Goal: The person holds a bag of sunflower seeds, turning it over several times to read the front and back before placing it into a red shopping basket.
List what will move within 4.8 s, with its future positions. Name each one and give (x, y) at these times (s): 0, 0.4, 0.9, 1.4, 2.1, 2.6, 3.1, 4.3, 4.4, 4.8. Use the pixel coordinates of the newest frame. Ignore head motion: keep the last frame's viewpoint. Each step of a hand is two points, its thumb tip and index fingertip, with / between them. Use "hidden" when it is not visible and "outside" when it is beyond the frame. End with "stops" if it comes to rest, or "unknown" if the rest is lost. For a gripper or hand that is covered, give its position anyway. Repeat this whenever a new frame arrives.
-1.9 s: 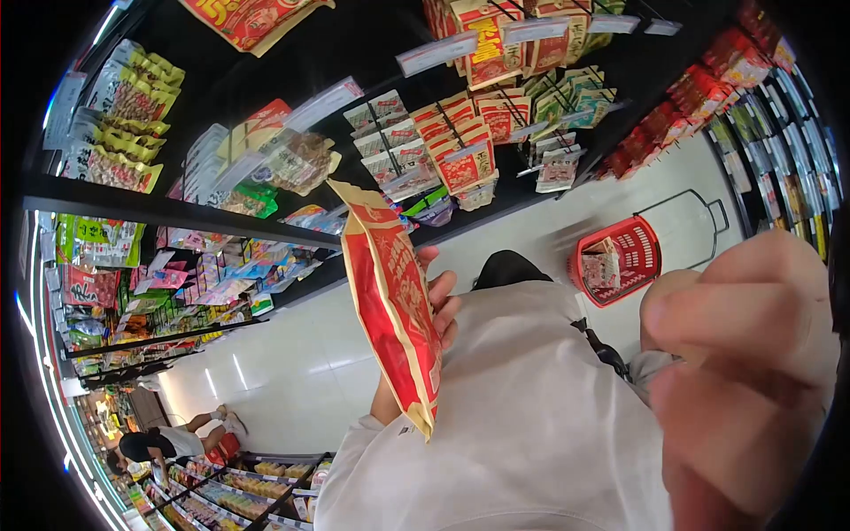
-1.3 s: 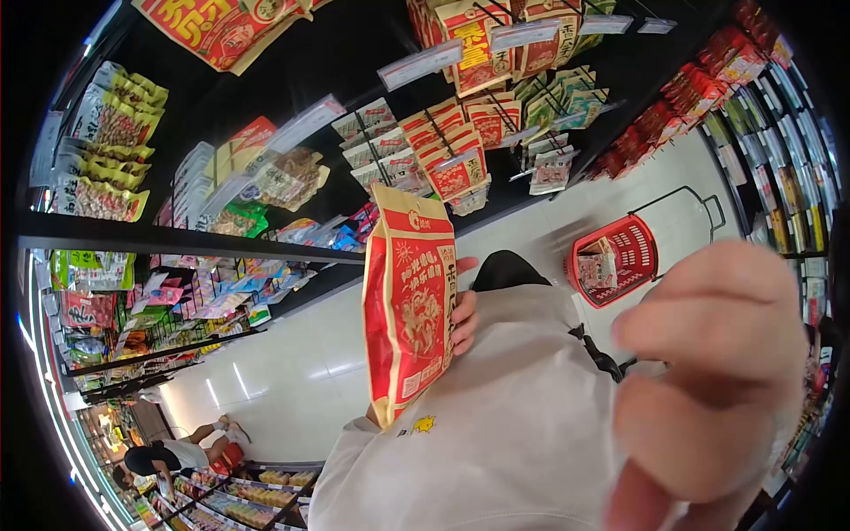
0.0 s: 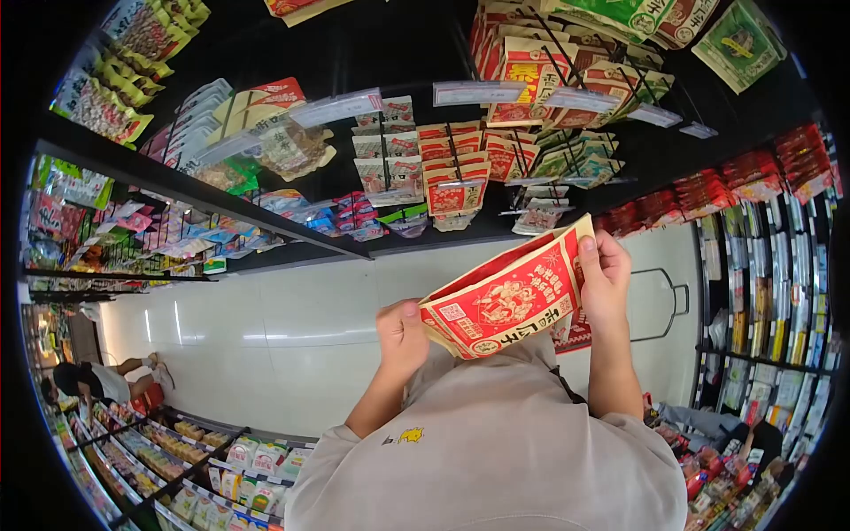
red and tan sunflower seed bag: (509, 297) (588, 291) (602, 294) (597, 292) (536, 263) (529, 248) (519, 244) stops
left hand: (411, 303)/(433, 316) (512, 304)/(512, 287) (572, 325)/(560, 331) (573, 314)/(571, 316) (467, 268)/(490, 262) (468, 260)/(488, 258) (459, 255)/(484, 255) (453, 245)/(477, 245) (453, 248)/(477, 247) (455, 253)/(479, 251)
right hand: (587, 236)/(579, 256) (649, 247)/(643, 263) (617, 244)/(620, 252) (614, 234)/(615, 237) (587, 297)/(612, 293) (565, 302)/(568, 301) (566, 285)/(565, 294) (555, 291)/(582, 304) (555, 294)/(576, 307) (558, 300)/(550, 303)

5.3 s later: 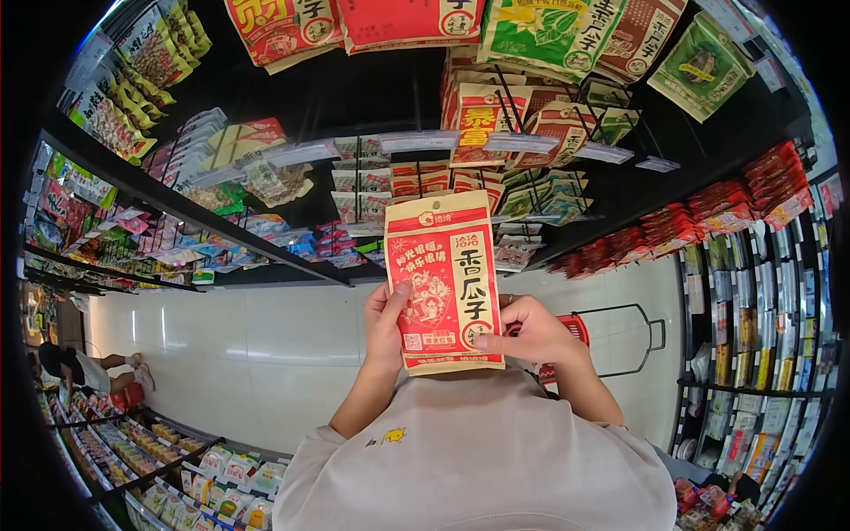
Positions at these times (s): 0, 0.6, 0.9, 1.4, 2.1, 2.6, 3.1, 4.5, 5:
red and tan sunflower seed bag: (444, 284) (444, 283) (441, 280) (444, 288) (448, 293) (452, 301) (453, 307) (428, 313) (385, 302)
left hand: (400, 282)/(412, 288) (402, 284)/(414, 284) (397, 285)/(409, 280) (402, 287)/(414, 287) (410, 310)/(408, 301) (431, 322)/(420, 283) (436, 327)/(426, 288) (371, 294)/(396, 286) (331, 286)/(383, 272)
right hand: (479, 346)/(477, 340) (483, 347)/(488, 347) (482, 345)/(492, 347) (487, 356)/(481, 348) (494, 362)/(482, 349) (491, 350)/(482, 348) (492, 316)/(507, 277) (450, 313)/(440, 300) (544, 396)/(610, 347)

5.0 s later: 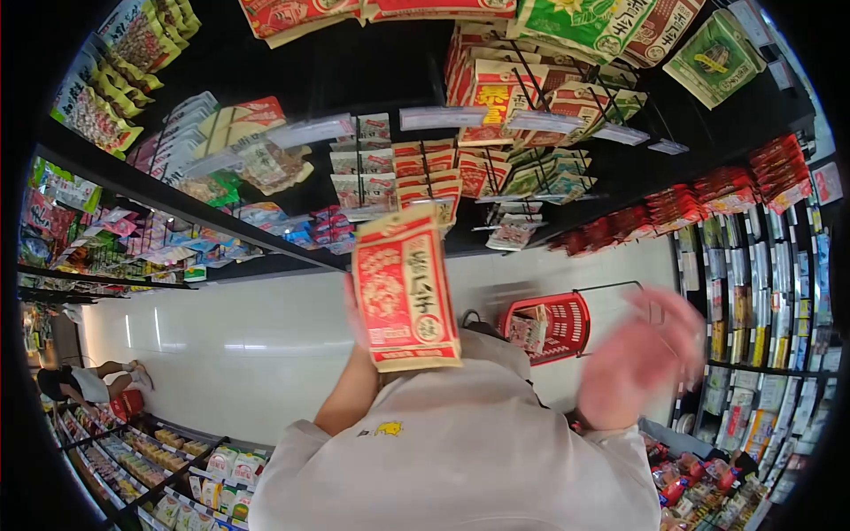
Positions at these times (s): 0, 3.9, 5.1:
red and tan sunflower seed bag: (405, 289) (450, 295) (447, 294)
left hand: (346, 275)/(400, 258) (391, 277)/(442, 261) (384, 278)/(437, 259)

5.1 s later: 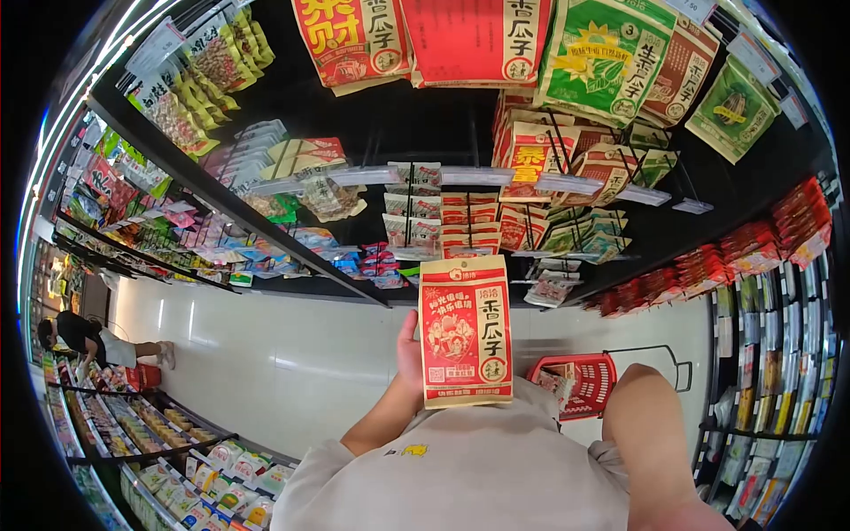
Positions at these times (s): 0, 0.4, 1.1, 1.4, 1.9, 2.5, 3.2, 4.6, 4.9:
red and tan sunflower seed bag: (466, 331) (463, 332) (477, 335) (470, 348) (479, 358) (445, 341) (466, 330) (484, 351) (470, 350)
left hand: (414, 309)/(462, 299) (413, 312)/(463, 305) (432, 317)/(469, 315) (439, 329)/(452, 320) (275, 235)/(255, 232) (277, 213)/(278, 225) stops

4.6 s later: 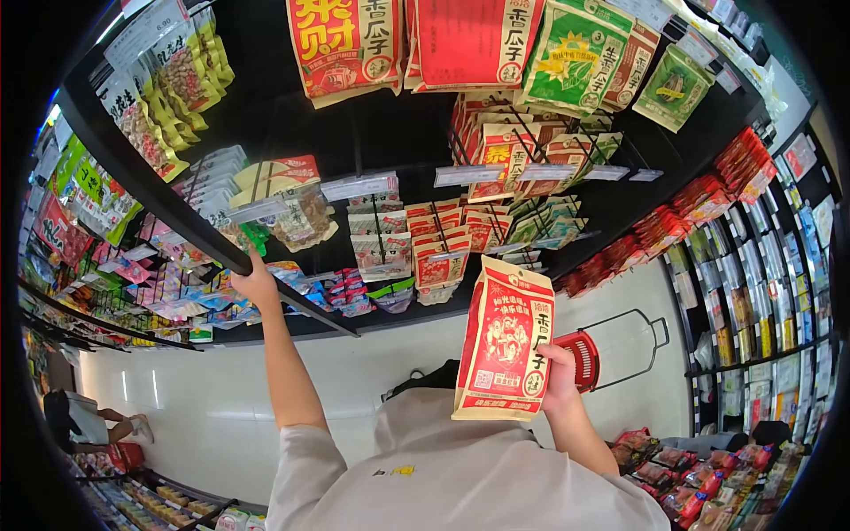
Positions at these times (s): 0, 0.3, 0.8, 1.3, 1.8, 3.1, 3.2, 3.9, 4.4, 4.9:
red and tan sunflower seed bag: (506, 340) (494, 341) (455, 337) (441, 354) (445, 365) (417, 372) (422, 367) (444, 343) (426, 346) (423, 347)
left hand: (252, 246)/(254, 259) (254, 250)/(253, 256) (358, 327)/(363, 320) (380, 337)/(408, 341) (391, 346)/(420, 359) (359, 357)/(383, 358) (363, 348)/(387, 348) (394, 333)/(415, 331) (372, 334)/(396, 329) (369, 339)/(394, 340)
right hand: (542, 349)/(514, 333) (529, 347)/(501, 333) (488, 347)/(468, 325) (480, 347)/(455, 342) (489, 343)/(455, 347) (458, 341)/(426, 349) (463, 337)/(431, 344) (486, 319)/(457, 321) (466, 321)/(440, 325) (460, 323)/(436, 328)

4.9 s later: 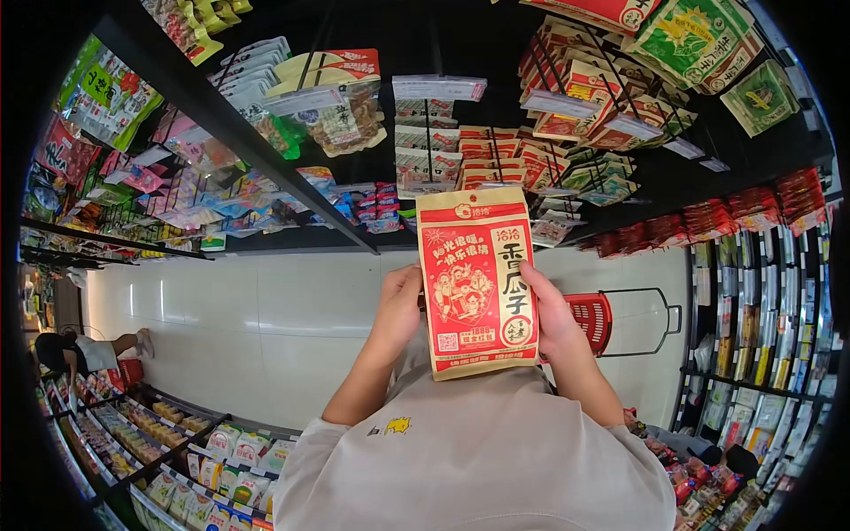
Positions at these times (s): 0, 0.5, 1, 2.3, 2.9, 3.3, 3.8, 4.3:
red and tan sunflower seed bag: (478, 283) (502, 272) (475, 284) (517, 279) (618, 260) (614, 254) (589, 235) (589, 238)
left hand: (417, 264)/(445, 270) (455, 288)/(447, 246) (450, 264)/(457, 241) (503, 273)/(493, 258) (589, 253)/(587, 238) (593, 253)/(580, 234) (579, 246)/(548, 216) (578, 248)/(551, 211)
right hand: (524, 263)/(494, 263) (543, 259)/(516, 253) (538, 291)/(504, 257) (546, 274)/(541, 263) (654, 240)/(650, 256) (648, 230)/(642, 246) (636, 223)/(622, 237) (624, 234)/(627, 236)

